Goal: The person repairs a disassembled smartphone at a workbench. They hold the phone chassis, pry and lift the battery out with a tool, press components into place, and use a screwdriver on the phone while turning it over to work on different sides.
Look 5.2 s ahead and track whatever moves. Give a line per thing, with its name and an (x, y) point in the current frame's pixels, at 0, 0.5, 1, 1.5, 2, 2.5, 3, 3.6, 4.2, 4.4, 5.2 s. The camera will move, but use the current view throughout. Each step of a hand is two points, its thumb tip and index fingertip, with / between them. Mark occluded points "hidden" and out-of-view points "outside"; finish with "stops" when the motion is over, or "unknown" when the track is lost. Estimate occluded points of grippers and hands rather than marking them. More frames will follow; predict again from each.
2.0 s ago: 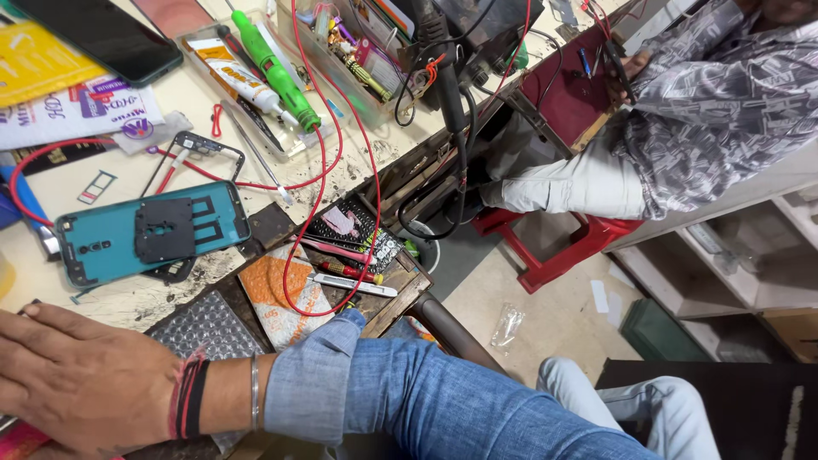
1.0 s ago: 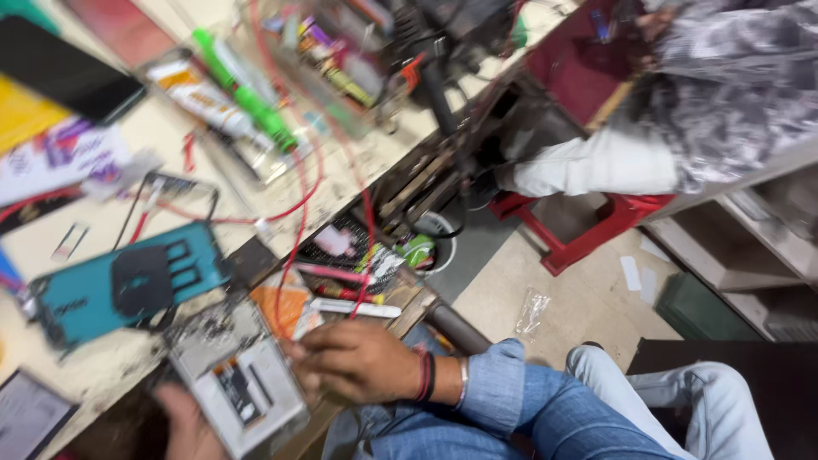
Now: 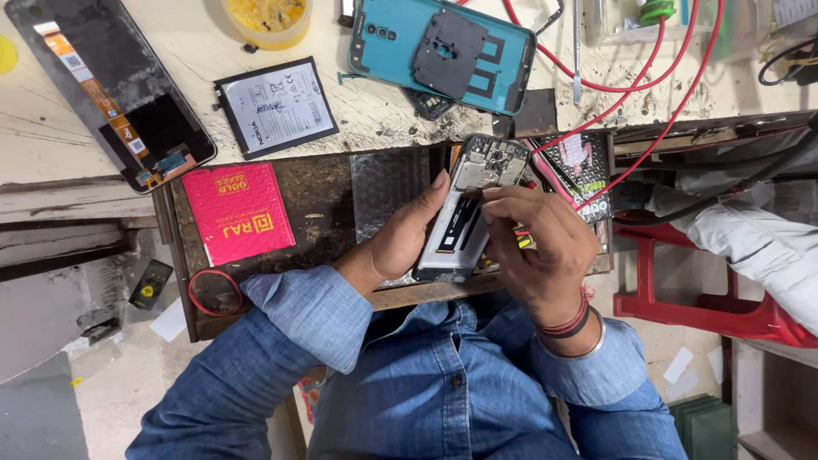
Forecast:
opened smartphone chassis: (469, 208) (463, 217) (461, 225) (460, 224) (449, 235) (445, 241) (392, 270) (359, 267) (386, 246) (390, 249) (398, 259)
small yellow-handled screwdriver: (524, 238) (524, 238) (524, 238) (524, 238) (524, 238) (524, 238) (524, 238) (498, 253) (473, 268) (477, 269) (493, 264)
small white swab stick: hidden hidden hidden hidden hidden (456, 232) (437, 240) (439, 298) hidden hidden hidden
left hand: (439, 177)/(489, 193) (434, 190)/(478, 198) (439, 200)/(477, 205) (439, 205)/(467, 178) (427, 216)/(458, 188) (424, 221)/(460, 197) (380, 320)/(412, 220) (369, 308)/(335, 224) (396, 279)/(346, 203) (391, 285)/(344, 213) (405, 302)/(388, 228)
right hand: (491, 210)/(496, 205) (477, 221)/(481, 214) (470, 223)/(474, 208) (467, 221)/(469, 213) (456, 237)/(459, 230) (456, 244)/(462, 237) (464, 281)/(466, 267) (464, 293)/(455, 273) (475, 281)/(462, 261) (480, 277)/(475, 263) (487, 277)/(492, 260)

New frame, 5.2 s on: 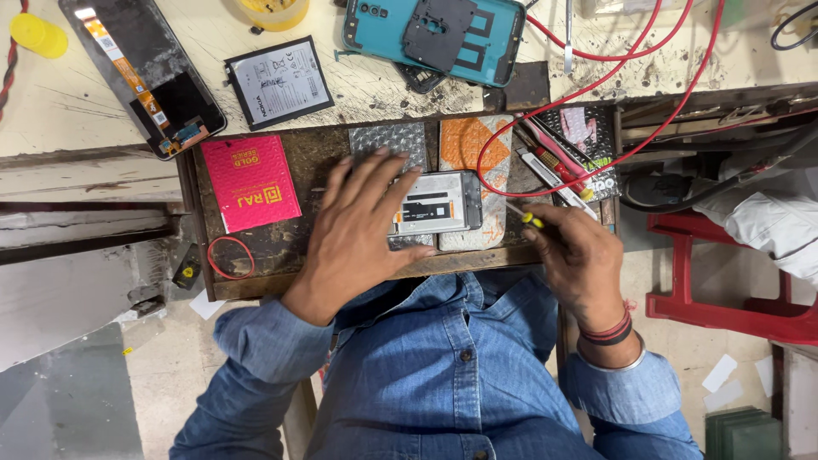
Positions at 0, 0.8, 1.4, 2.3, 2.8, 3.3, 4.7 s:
small yellow-handled screwdriver: (530, 220) (499, 236) (504, 245) (575, 215) (524, 206) (508, 206) hidden
left hand: (429, 254)/(411, 168) (446, 245)/(441, 172) (426, 243)/(423, 172) (423, 243)/(430, 176) (426, 242)/(431, 176) (427, 245)/(430, 177) (415, 241)/(419, 175)
right hand: (524, 229)/(531, 207) (490, 244)/(495, 196) (485, 245)/(488, 203) (568, 241)/(565, 220) (556, 231)/(542, 208) (546, 232)/(526, 208) (497, 229)/(513, 220)

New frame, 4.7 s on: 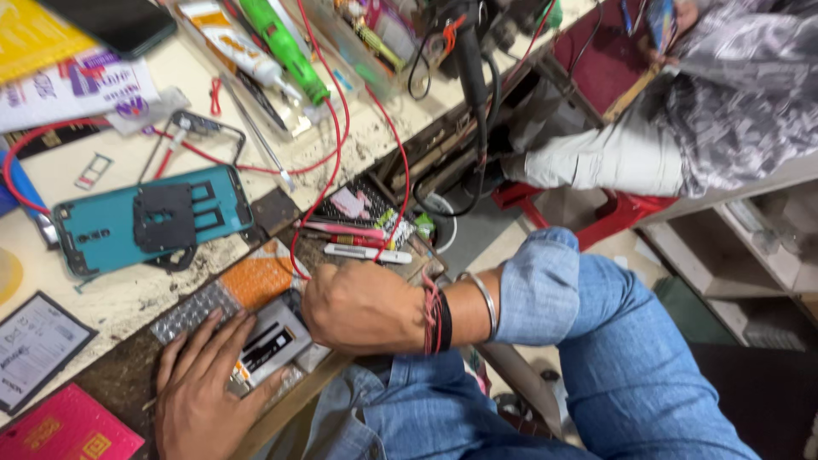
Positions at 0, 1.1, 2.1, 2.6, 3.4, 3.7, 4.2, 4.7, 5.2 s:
small yellow-handled screwdriver: hidden hidden (306, 314) (310, 312) (339, 319) (337, 320) (333, 324) (317, 335) (320, 333)
left hand: (281, 374)/(248, 318) (281, 373)/(248, 322) (286, 372)/(252, 321) (288, 374)/(255, 324) (292, 371)/(265, 325) (294, 369)/(266, 324) stops
right hand: (326, 324)/(332, 309) (322, 335)/(331, 319) (338, 317)/(333, 309) (348, 320)/(323, 316) (370, 316)/(347, 311) (371, 318)/(343, 313) (367, 329)/(345, 322) (358, 340)/(354, 331) (359, 331)/(354, 324)

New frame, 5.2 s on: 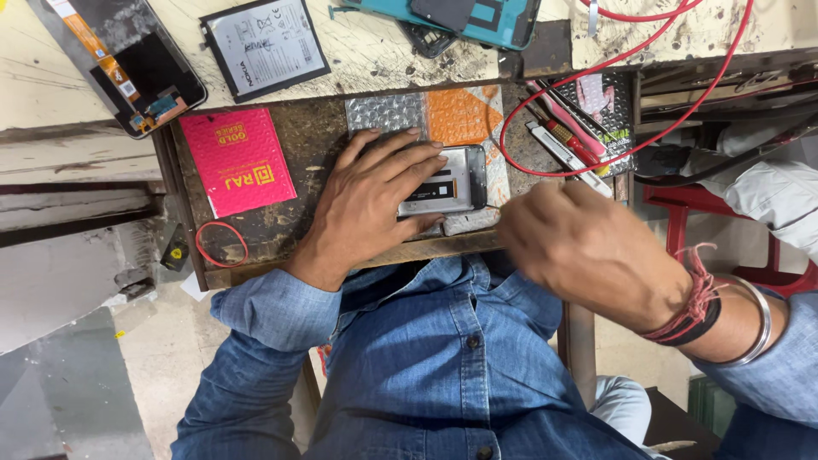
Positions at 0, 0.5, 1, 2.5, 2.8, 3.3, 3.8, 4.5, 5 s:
opened smartphone chassis: (429, 183) (430, 183) (430, 185) (387, 189) (387, 189) (423, 189) (423, 190) (425, 189) (420, 182)
small yellow-handled screwdriver: (496, 208) (496, 207) (497, 208) (544, 211) (544, 213) (520, 184) (504, 184) (490, 180) (483, 170)
left hand: (438, 222)/(438, 163) (437, 221)/(440, 160) (440, 221)/(440, 161) (480, 211)/(479, 199) (477, 199)/(476, 197) (417, 192)/(411, 189) (417, 197)/(419, 189) (416, 199)/(420, 190) (408, 195)/(413, 186)
right hand: (538, 234)/(540, 224) (540, 235)/(537, 221) (543, 237)/(536, 225) (568, 225)/(562, 208) (559, 225)/(561, 207) (540, 197)/(535, 180) (526, 215)/(515, 197) (522, 200)/(528, 192) (521, 197)/(525, 188)

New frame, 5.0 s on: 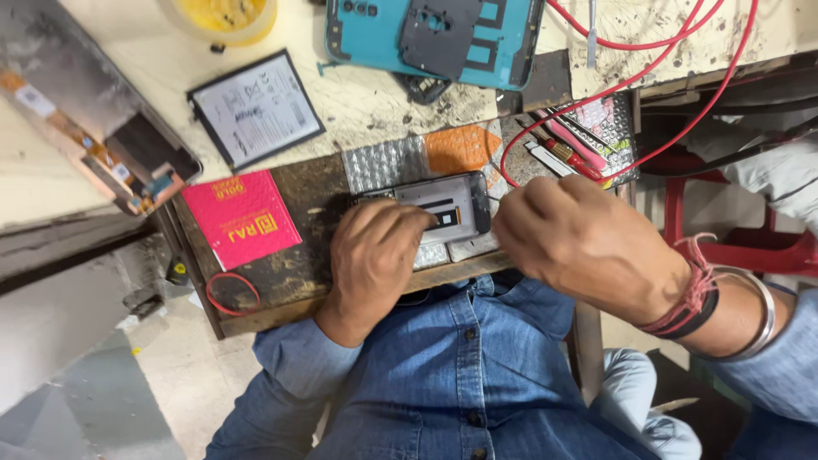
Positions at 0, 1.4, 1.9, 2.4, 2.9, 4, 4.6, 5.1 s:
opened smartphone chassis: (431, 212) (424, 214) (440, 212) (450, 220) (457, 235) (457, 228) stops
small yellow-handled screwdriver: (496, 199) hidden hidden hidden hidden (525, 210) hidden hidden
left hand: (419, 226)/(424, 218) (411, 214)/(413, 207) (415, 209)/(417, 200) (428, 219)/(429, 210) (442, 231)/(444, 223) (450, 229)/(456, 218) (431, 232)/(442, 217) (436, 228)/(442, 215)
right hand: (538, 226)/(541, 217) (494, 230)/(509, 218) (517, 236)/(529, 226) (524, 229)/(533, 218) (546, 225)/(548, 214) (552, 222)/(538, 209) (493, 234)/(510, 220) (497, 231)/(507, 219)

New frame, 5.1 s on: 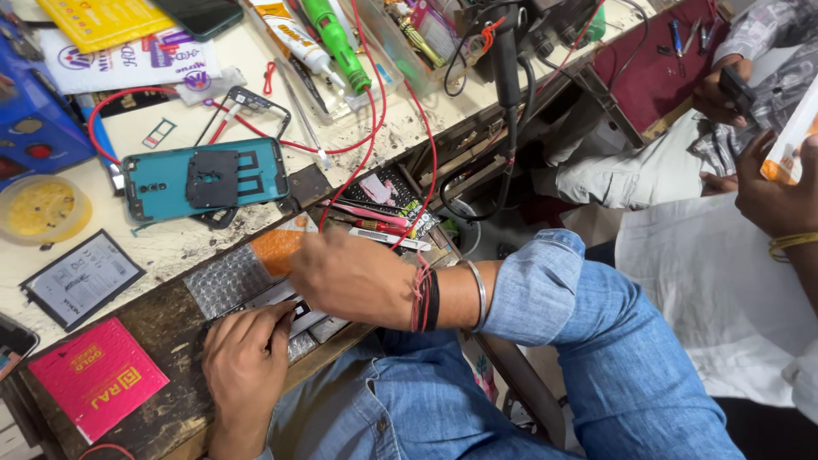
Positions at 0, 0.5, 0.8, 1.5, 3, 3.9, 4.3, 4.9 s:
opened smartphone chassis: (286, 307) (284, 309) (288, 306) (281, 311) (260, 316) (286, 302) (308, 295) (283, 305)
left hand: (287, 318)/(285, 304) (287, 320)/(286, 305) (283, 321)/(287, 305) (285, 322)/(290, 307) (159, 282)/(162, 260) (285, 280)/(281, 270) (310, 289)/(309, 287) (312, 281)/(307, 274)
right hand: (321, 295)/(327, 282) (323, 297)/(330, 284) (326, 292)/(334, 279) (335, 288)/(327, 278) (350, 272)/(348, 261) (356, 272)/(353, 260) (359, 267)/(358, 254) (360, 267)/(357, 253)

